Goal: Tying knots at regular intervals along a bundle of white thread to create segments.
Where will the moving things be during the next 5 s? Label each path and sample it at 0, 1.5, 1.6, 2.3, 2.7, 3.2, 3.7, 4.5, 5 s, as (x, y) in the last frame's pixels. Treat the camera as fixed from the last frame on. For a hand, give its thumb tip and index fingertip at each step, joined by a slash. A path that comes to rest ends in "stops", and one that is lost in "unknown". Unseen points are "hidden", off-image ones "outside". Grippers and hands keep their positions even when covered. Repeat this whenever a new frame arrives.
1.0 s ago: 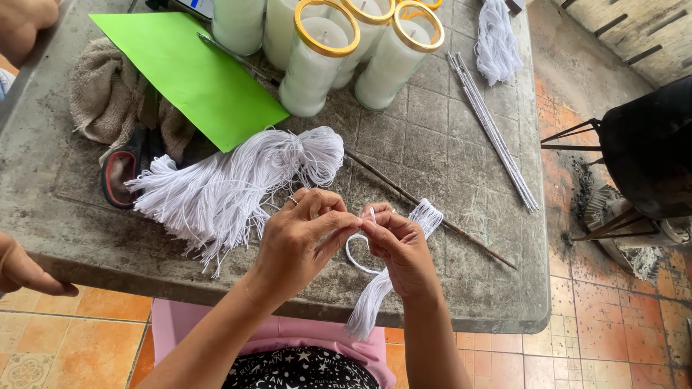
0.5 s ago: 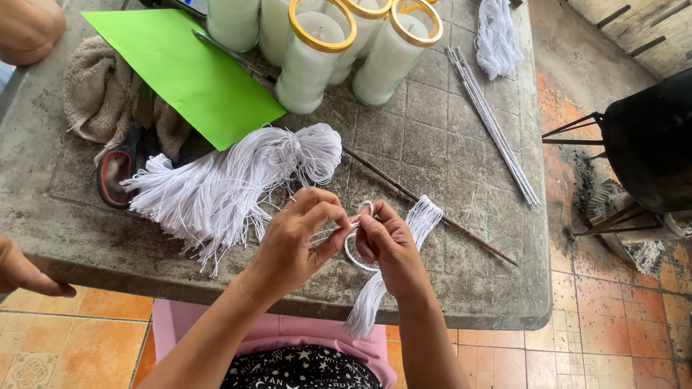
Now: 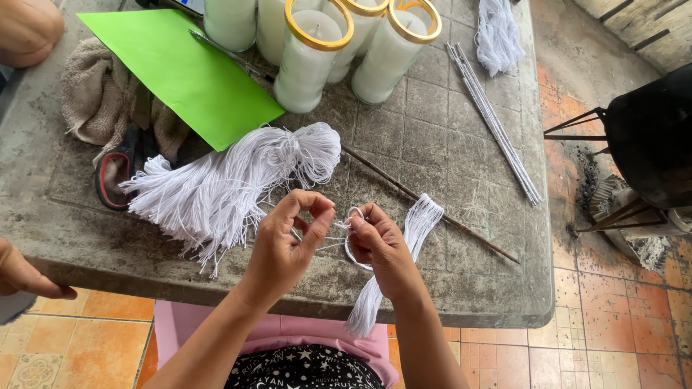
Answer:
thin bunch of white thread strands: (349, 229) (351, 223) (347, 216) (352, 213) (368, 216) (384, 221) (388, 224) (395, 259) (369, 201)
left hand: (332, 216)/(333, 211) (329, 213)/(336, 194) (335, 209)/(341, 193) (348, 212)/(336, 193) (307, 225)/(319, 254) (285, 170)/(294, 166) (311, 178)/(317, 175) (306, 178)/(309, 165) (356, 217)/(379, 210)
right hand: (356, 220)/(352, 224) (343, 210)/(342, 219) (344, 216)/(346, 227) (368, 192)/(335, 190) (480, 174)/(463, 148) (323, 185)/(327, 171) (326, 180)/(333, 177) (414, 270)/(415, 274) (391, 191)/(393, 194)

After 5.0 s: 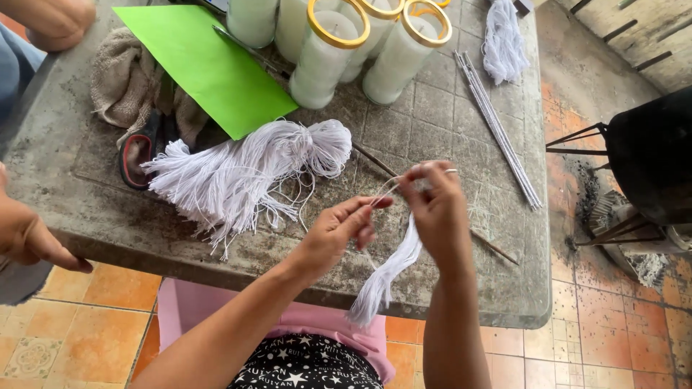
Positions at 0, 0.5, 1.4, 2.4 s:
thin bunch of white thread strands: (381, 194) (381, 221) (346, 199) (371, 232)
left hand: (369, 208)/(390, 203) (369, 209)/(384, 215) (295, 195)/(304, 191) (355, 202)/(359, 204)
right hand: (402, 185)/(404, 189) (363, 232)/(363, 214) (335, 197)/(342, 198) (396, 216)/(389, 221)

